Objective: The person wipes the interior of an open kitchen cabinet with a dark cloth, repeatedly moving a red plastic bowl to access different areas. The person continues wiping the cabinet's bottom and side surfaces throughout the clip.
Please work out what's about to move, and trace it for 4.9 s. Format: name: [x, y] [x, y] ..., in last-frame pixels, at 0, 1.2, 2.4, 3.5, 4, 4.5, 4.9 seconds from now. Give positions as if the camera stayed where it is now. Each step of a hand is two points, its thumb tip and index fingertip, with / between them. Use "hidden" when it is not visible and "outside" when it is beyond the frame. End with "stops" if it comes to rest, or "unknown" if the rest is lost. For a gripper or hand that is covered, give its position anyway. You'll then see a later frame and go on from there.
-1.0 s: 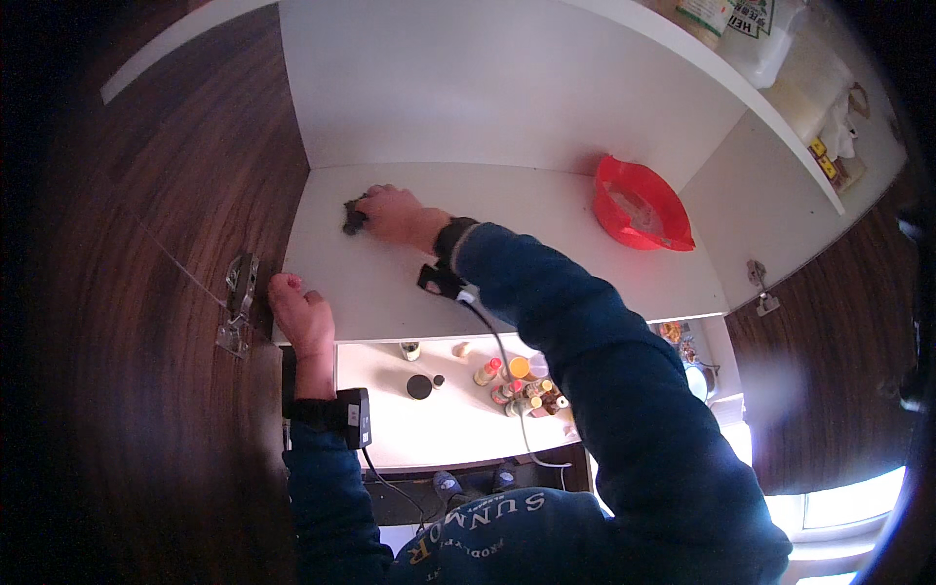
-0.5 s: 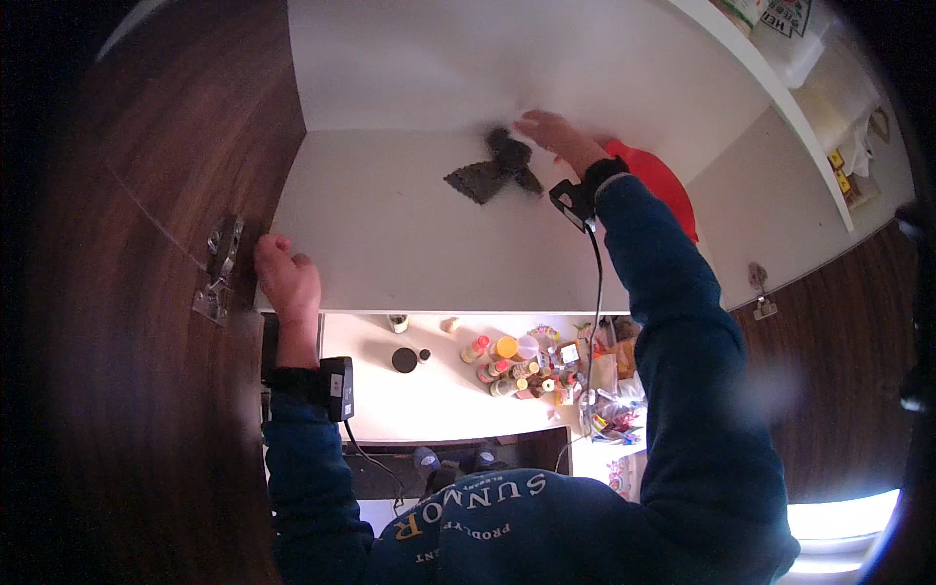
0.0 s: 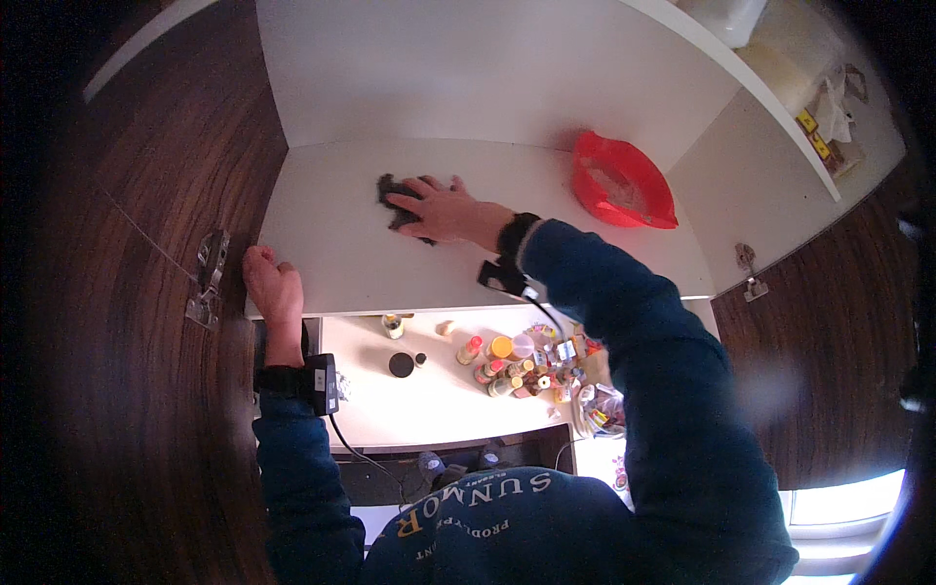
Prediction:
dark cleaning cloth: [402, 205] [566, 222] [589, 190] [604, 189] [633, 152] [631, 166] [633, 166]
right hand: [406, 233]/[397, 194] [548, 245]/[546, 220] [595, 201]/[577, 179] [609, 191]/[590, 179] [627, 142]/[621, 145] [616, 151]/[619, 154] [616, 151]/[620, 153]

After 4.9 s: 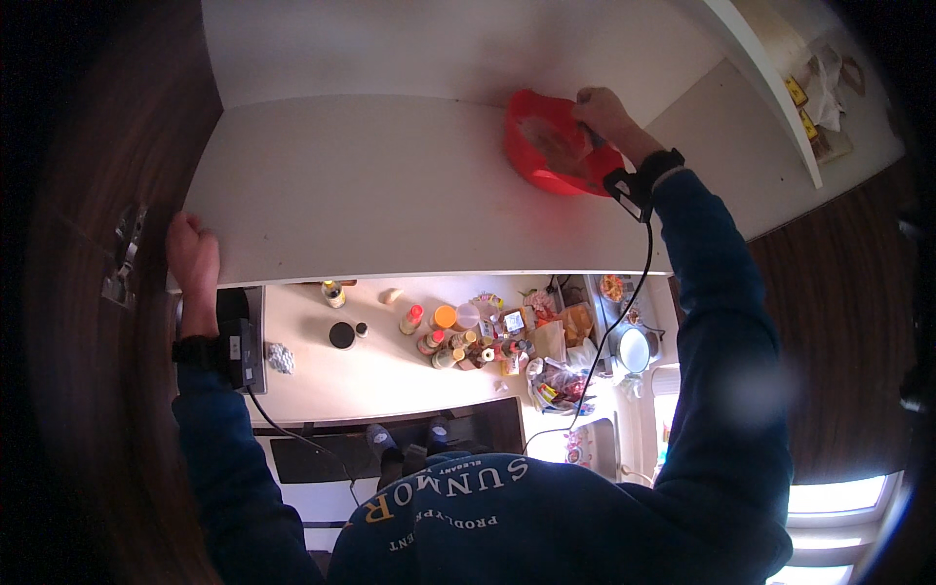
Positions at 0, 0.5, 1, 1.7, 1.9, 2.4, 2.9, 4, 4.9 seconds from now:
dark cleaning cloth: [589, 129] [572, 125] outside outside [346, 29] outside [391, 85] [375, 23] [297, 108]
left hand: [197, 231]/[193, 223] [209, 231]/[204, 222] [214, 233]/[208, 226] stops
right hand: [570, 112]/[575, 114] [578, 142]/[557, 112] outside outside [360, 30]/[360, 22] outside [401, 85]/[401, 82] [379, 22]/[374, 16] [309, 122]/[319, 119]

